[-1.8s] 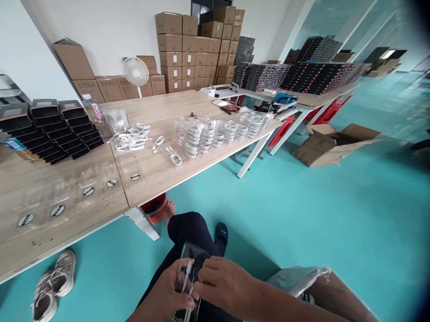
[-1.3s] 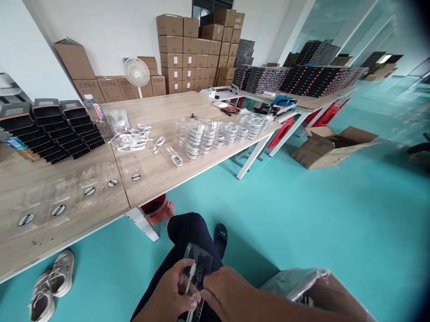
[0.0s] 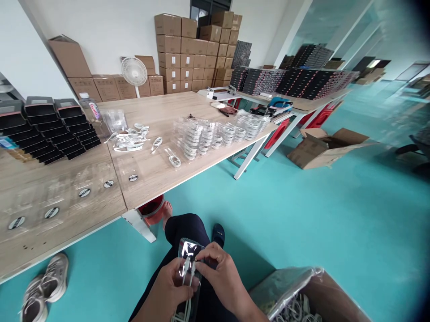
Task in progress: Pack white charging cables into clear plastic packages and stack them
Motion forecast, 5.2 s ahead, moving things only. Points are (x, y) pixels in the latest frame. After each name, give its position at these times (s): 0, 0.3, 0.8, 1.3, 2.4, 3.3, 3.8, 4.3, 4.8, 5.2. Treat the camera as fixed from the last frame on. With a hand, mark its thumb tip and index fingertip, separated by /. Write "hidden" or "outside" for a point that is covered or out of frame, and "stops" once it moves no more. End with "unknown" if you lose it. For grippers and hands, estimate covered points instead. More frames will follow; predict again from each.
clear plastic package: (187, 280) (188, 280) (184, 273) (186, 265) (188, 261) (189, 268) (184, 285) (191, 285) (194, 283) (196, 284)
white charging cable: (185, 293) (186, 294) (183, 288) (185, 278) (189, 271) (190, 280) (184, 297) (189, 300) (193, 299) (195, 300)
left hand: (198, 291)/(195, 270) (199, 292)/(198, 266) (194, 280)/(195, 252) (194, 260)/(194, 239) (188, 237)/(182, 236) (185, 245)/(184, 231) (184, 259)/(180, 248) (187, 275)/(183, 251) (197, 282)/(194, 283) (192, 286)/(195, 292)
right hand: (198, 261)/(196, 263) (197, 263)/(198, 241) (192, 248)/(190, 235) (201, 237)/(193, 227) (194, 247)/(193, 241) (192, 242)/(192, 229) (193, 263)/(181, 253) (190, 265)/(193, 281) (200, 277)/(199, 281) (203, 282)/(200, 283)

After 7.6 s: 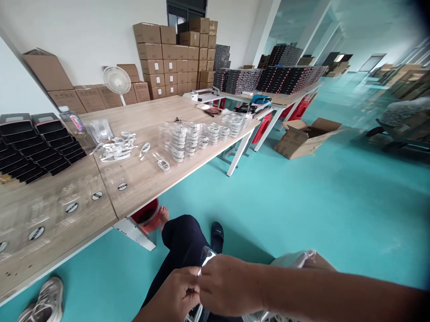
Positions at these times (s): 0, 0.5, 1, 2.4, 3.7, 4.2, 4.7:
clear plastic package: (202, 286) (192, 282) (193, 283) (181, 273) (189, 288) (187, 288) (180, 266)
white charging cable: (196, 308) (190, 295) (191, 296) (181, 284) (186, 300) (185, 301) (180, 277)
left hand: (203, 294)/(199, 304) (192, 280)/(183, 246) (189, 288)/(195, 275) (185, 267)/(182, 251) (189, 284)/(192, 271) (190, 284)/(191, 271) (182, 252)/(183, 243)
right hand: (208, 291)/(213, 312) (194, 265)/(194, 267) (197, 266)/(195, 253) (196, 250)/(195, 236) (188, 270)/(187, 272) (185, 269)/(184, 243) unknown

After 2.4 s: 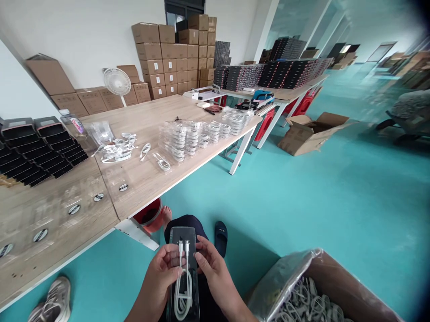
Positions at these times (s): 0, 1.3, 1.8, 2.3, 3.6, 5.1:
clear plastic package: (183, 274) (190, 289) (189, 289) (181, 267) (181, 260) (197, 282)
white charging cable: (183, 284) (188, 301) (187, 302) (181, 278) (183, 269) (196, 295)
left hand: (186, 267)/(183, 252) (191, 285)/(193, 271) (192, 285)/(193, 271) (183, 253)/(184, 243) (181, 242)/(175, 227) (203, 288)/(194, 256)
right hand: (198, 250)/(197, 236) (190, 271)/(189, 273) (187, 270)/(185, 243) unknown

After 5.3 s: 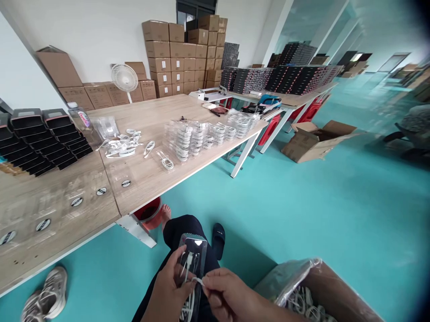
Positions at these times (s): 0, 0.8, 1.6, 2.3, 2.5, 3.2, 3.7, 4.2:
left hand: (196, 279)/(185, 247) (200, 295)/(198, 257) (193, 273)/(192, 250) (197, 277)/(194, 257) (198, 285)/(197, 261) (198, 290)/(200, 258) (195, 284)/(198, 256) (193, 286)/(195, 260)
right hand: (202, 282)/(210, 295) (203, 285)/(214, 302) (196, 249)/(198, 248) (201, 258)/(203, 262) (201, 263)/(200, 264) (198, 267)/(198, 242) (193, 260)/(190, 238) (191, 256)/(191, 236)

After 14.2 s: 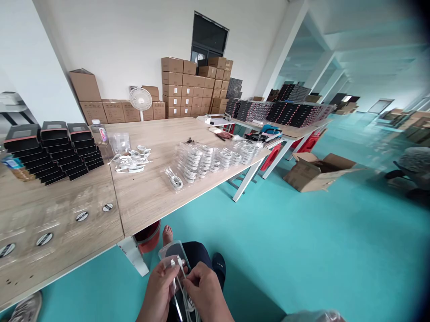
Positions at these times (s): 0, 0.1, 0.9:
white charging cable: (183, 288) (183, 288) (190, 282)
left hand: (182, 260)/(180, 257) (183, 262)/(181, 260) (175, 249)/(173, 250)
right hand: (188, 279)/(190, 287) (189, 281)/(190, 289) (202, 286)/(200, 269)

